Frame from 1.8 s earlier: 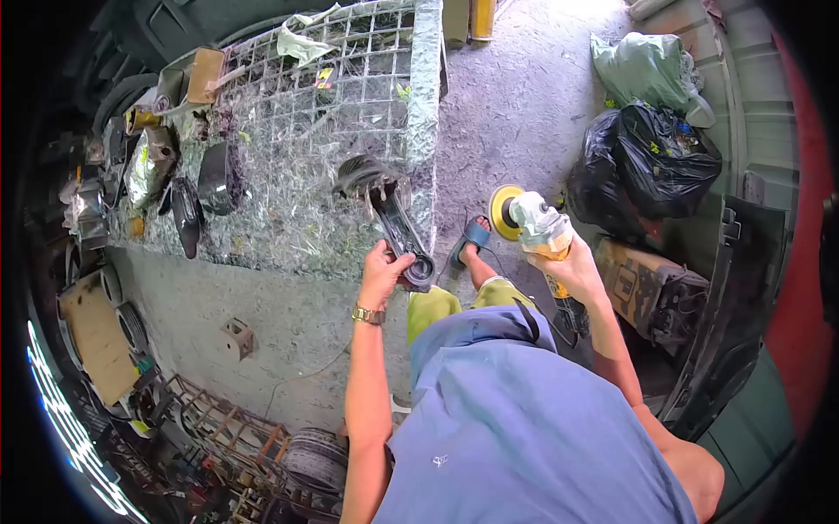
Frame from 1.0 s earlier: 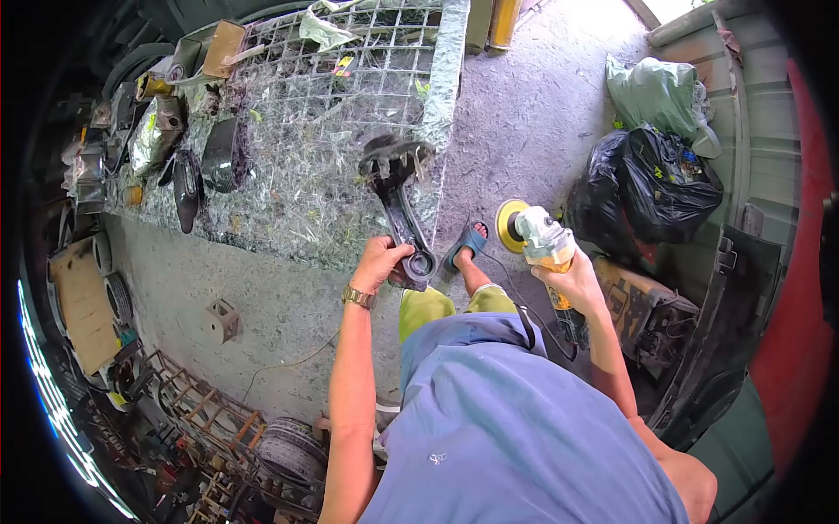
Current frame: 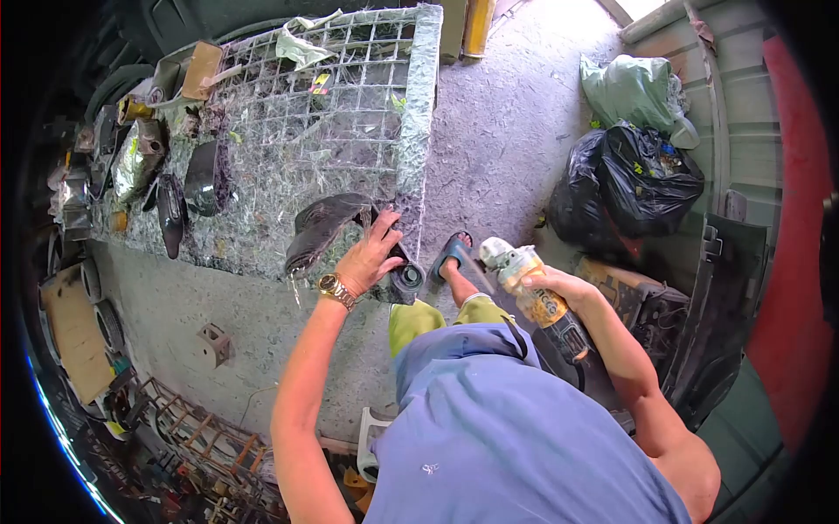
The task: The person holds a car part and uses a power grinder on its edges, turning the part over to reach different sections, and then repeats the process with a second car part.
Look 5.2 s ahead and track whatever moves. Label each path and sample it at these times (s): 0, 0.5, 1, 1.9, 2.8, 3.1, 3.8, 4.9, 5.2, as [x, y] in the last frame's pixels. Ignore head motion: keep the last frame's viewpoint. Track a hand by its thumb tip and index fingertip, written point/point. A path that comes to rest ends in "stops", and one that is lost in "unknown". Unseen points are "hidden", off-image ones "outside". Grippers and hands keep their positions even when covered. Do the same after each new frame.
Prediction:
yellow angle grinder: [535, 299] [510, 293] [503, 287] [535, 310] [551, 296] [550, 289] [522, 301] [506, 300] [504, 293]
curved black car part: [351, 212] [354, 224] [357, 229] [338, 252] [396, 285] [398, 292] [446, 318] stops
left hand: [399, 262]/[398, 234] [401, 260]/[396, 232] [403, 259]/[396, 234] [408, 244]/[395, 233] [385, 224]/[386, 217] [381, 220]/[383, 215] [411, 263]/[410, 273] [414, 262]/[410, 275] [417, 259]/[415, 274]
right hand: [524, 282]/[509, 283] [489, 278]/[482, 281] [481, 276]/[477, 281] [520, 292]/[511, 299] [550, 276]/[530, 277] [548, 267]/[527, 269] [510, 284]/[494, 290] [489, 285]/[478, 286] [490, 267]/[481, 269]

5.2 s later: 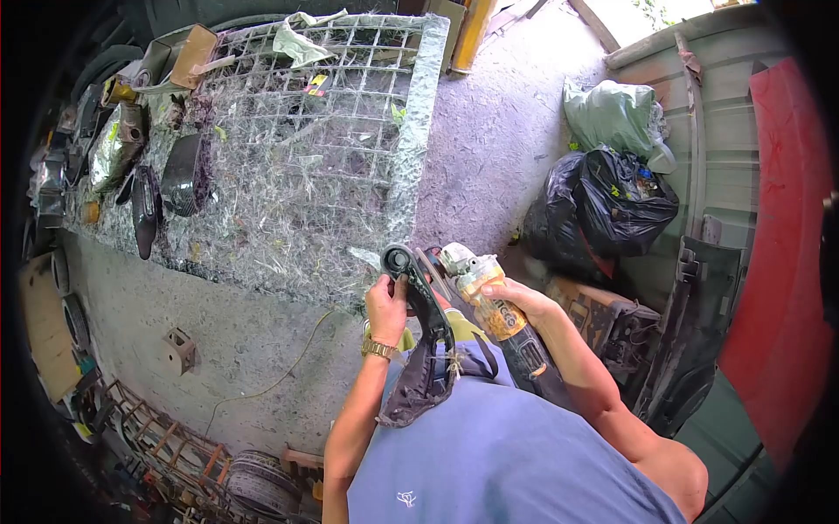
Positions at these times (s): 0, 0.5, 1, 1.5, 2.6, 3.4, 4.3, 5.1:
yellow angle grinder: [496, 312] [496, 312] [496, 314] [495, 311] [493, 306] [493, 307] [496, 314] [495, 290]
curved black car part: [434, 335] [436, 337] [441, 330] [442, 326] [429, 340] [430, 341] [427, 351] [427, 349]
right hand: [484, 286]/[471, 288] [483, 292]/[470, 294] [484, 294]/[471, 296] [483, 294]/[467, 292] [480, 289]/[463, 289] [479, 295]/[465, 293] [483, 319]/[469, 310] [482, 288]/[470, 288]

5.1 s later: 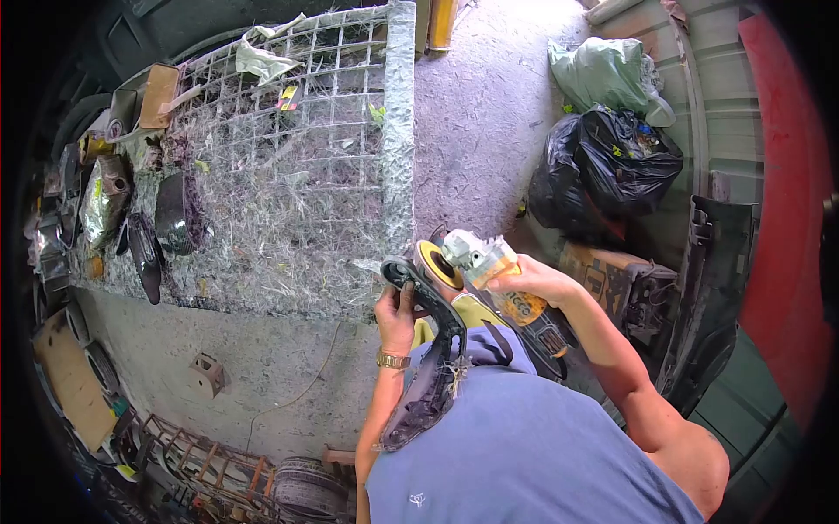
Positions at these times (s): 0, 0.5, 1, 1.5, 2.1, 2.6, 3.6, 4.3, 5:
yellow angle grinder: [505, 286] [502, 287] [520, 235] [526, 281] [516, 296] [516, 305] [552, 283] [554, 289] [546, 298]
curved black car part: [446, 348] [442, 349] [438, 347] [444, 347] [449, 346] [456, 332] [328, 361] [335, 347] [327, 339]
left hand: [409, 284]/[414, 286] [412, 284]/[416, 286] [419, 283]/[417, 294] [417, 284]/[417, 286] [414, 280]/[415, 292] [414, 278]/[411, 295] [349, 285]/[384, 275] [411, 317]/[404, 317] [413, 322]/[401, 309]
right hand: [491, 287]/[479, 285] [485, 294]/[474, 284] [492, 234]/[493, 242] [509, 284]/[500, 284] [500, 301]/[486, 295] [500, 294]/[483, 293] [550, 265]/[532, 263] [552, 273]/[536, 270] [541, 283]/[526, 276]

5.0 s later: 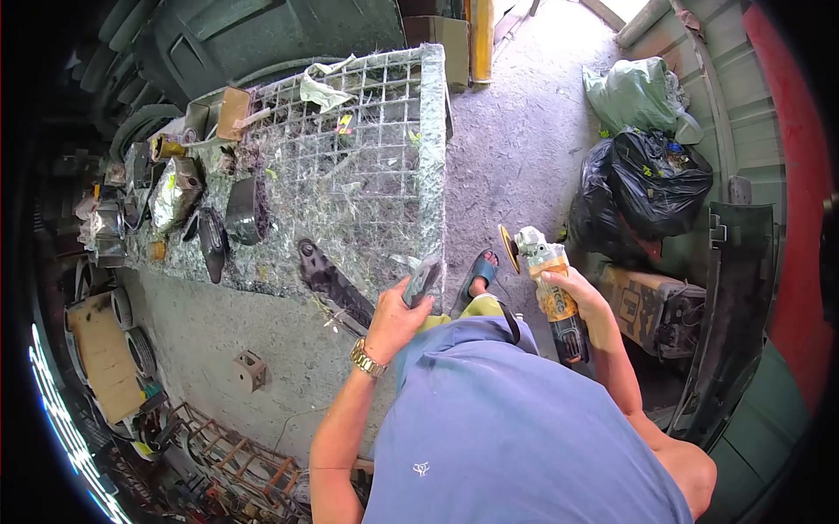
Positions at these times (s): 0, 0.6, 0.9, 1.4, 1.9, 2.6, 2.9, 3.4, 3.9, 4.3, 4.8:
yellow angle grinder: [552, 291] [566, 289] [568, 287] [539, 310] [501, 347] [526, 347] [541, 338] [529, 306] [515, 305] [514, 311] [516, 269]
curved black car part: [361, 305] [396, 338] [402, 354] [352, 324] [310, 243] [306, 262] [352, 279] [360, 269] [363, 273] [360, 273] [366, 289]
left hand: [431, 297]/[423, 289] [414, 311]/[408, 299] [405, 330]/[400, 312] [289, 294]/[321, 281] [331, 269]/[331, 253] [391, 281]/[398, 264] [438, 292]/[432, 255] [434, 279]/[432, 247] [438, 277]/[432, 243] stops
right hand: [545, 274]/[537, 272] [562, 275]/[552, 272] [563, 272]/[553, 268] [536, 291]/[532, 290] [500, 331]/[503, 324] [520, 329]/[516, 320] [537, 318]/[525, 315] [522, 291]/[508, 294] [504, 287]/[492, 292] [508, 291]/[498, 296] [501, 284]/[522, 270]

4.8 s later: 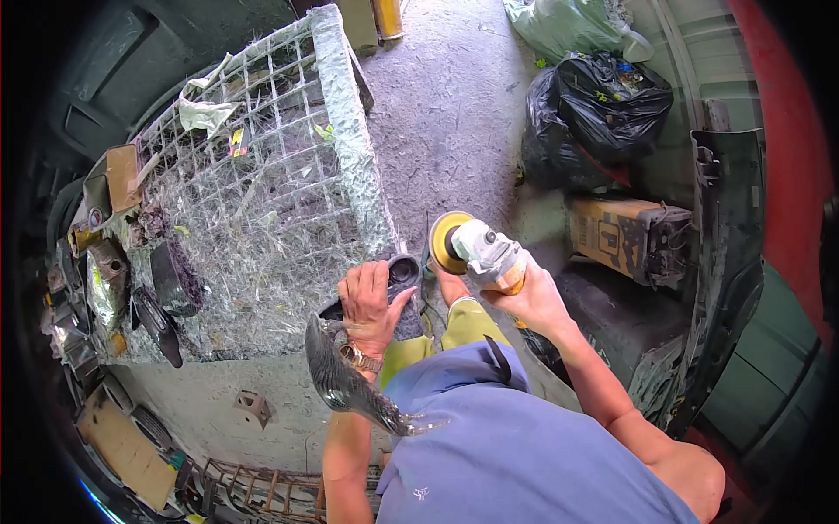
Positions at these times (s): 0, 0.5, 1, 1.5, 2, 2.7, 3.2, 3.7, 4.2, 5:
yellow angle grinder: [498, 266] [465, 264] [476, 264] [465, 263] [514, 292] [515, 297] [510, 301] [502, 332] [499, 319] [505, 314]
curved black car part: [328, 343] [339, 349] [346, 351] [343, 351] [311, 315] [305, 309] [312, 312] [324, 325] [321, 322] [316, 308]
right hand: [485, 292]/[504, 263] [459, 295]/[489, 267] [469, 296]/[499, 270] [456, 296]/[486, 268] [504, 309]/[494, 291] [501, 283]/[484, 287] [493, 292]/[477, 290] [490, 318]/[471, 305] [485, 310]/[471, 298] [490, 306]/[475, 298]

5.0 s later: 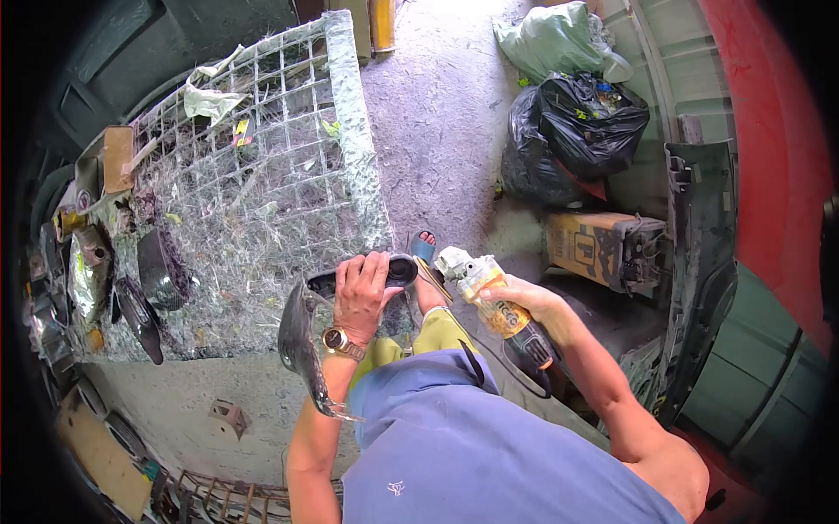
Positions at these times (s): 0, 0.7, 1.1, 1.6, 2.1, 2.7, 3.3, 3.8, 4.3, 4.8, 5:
yellow angle grinder: [497, 304] [501, 268] [490, 321] [510, 307] [532, 298] [554, 292] [545, 288] [533, 300] [542, 290] [545, 276] [544, 286]
curved black car part: [307, 304] [314, 305] [314, 320] [311, 326] [284, 311] [307, 310] [294, 271] [321, 276] [294, 249] [288, 236] [272, 255]
left hand: [396, 291]/[385, 253] [393, 293]/[385, 254] [397, 287]/[373, 255] [394, 293]/[378, 266] [375, 293]/[372, 254] [404, 303]/[398, 290] [353, 248]/[335, 229] [215, 272]/[230, 265] [219, 297]/[215, 287] [313, 330]/[312, 322] [258, 317]/[243, 315]
right hand: [484, 295]/[467, 291] [482, 262]/[474, 268] [477, 312]/[462, 309] [498, 303]/[483, 298] [521, 289]/[501, 287] [547, 278]/[521, 273] [539, 271]/[524, 267] [529, 280]/[519, 279] [542, 272]/[530, 270] [541, 258]/[529, 256] [543, 271]/[531, 267]

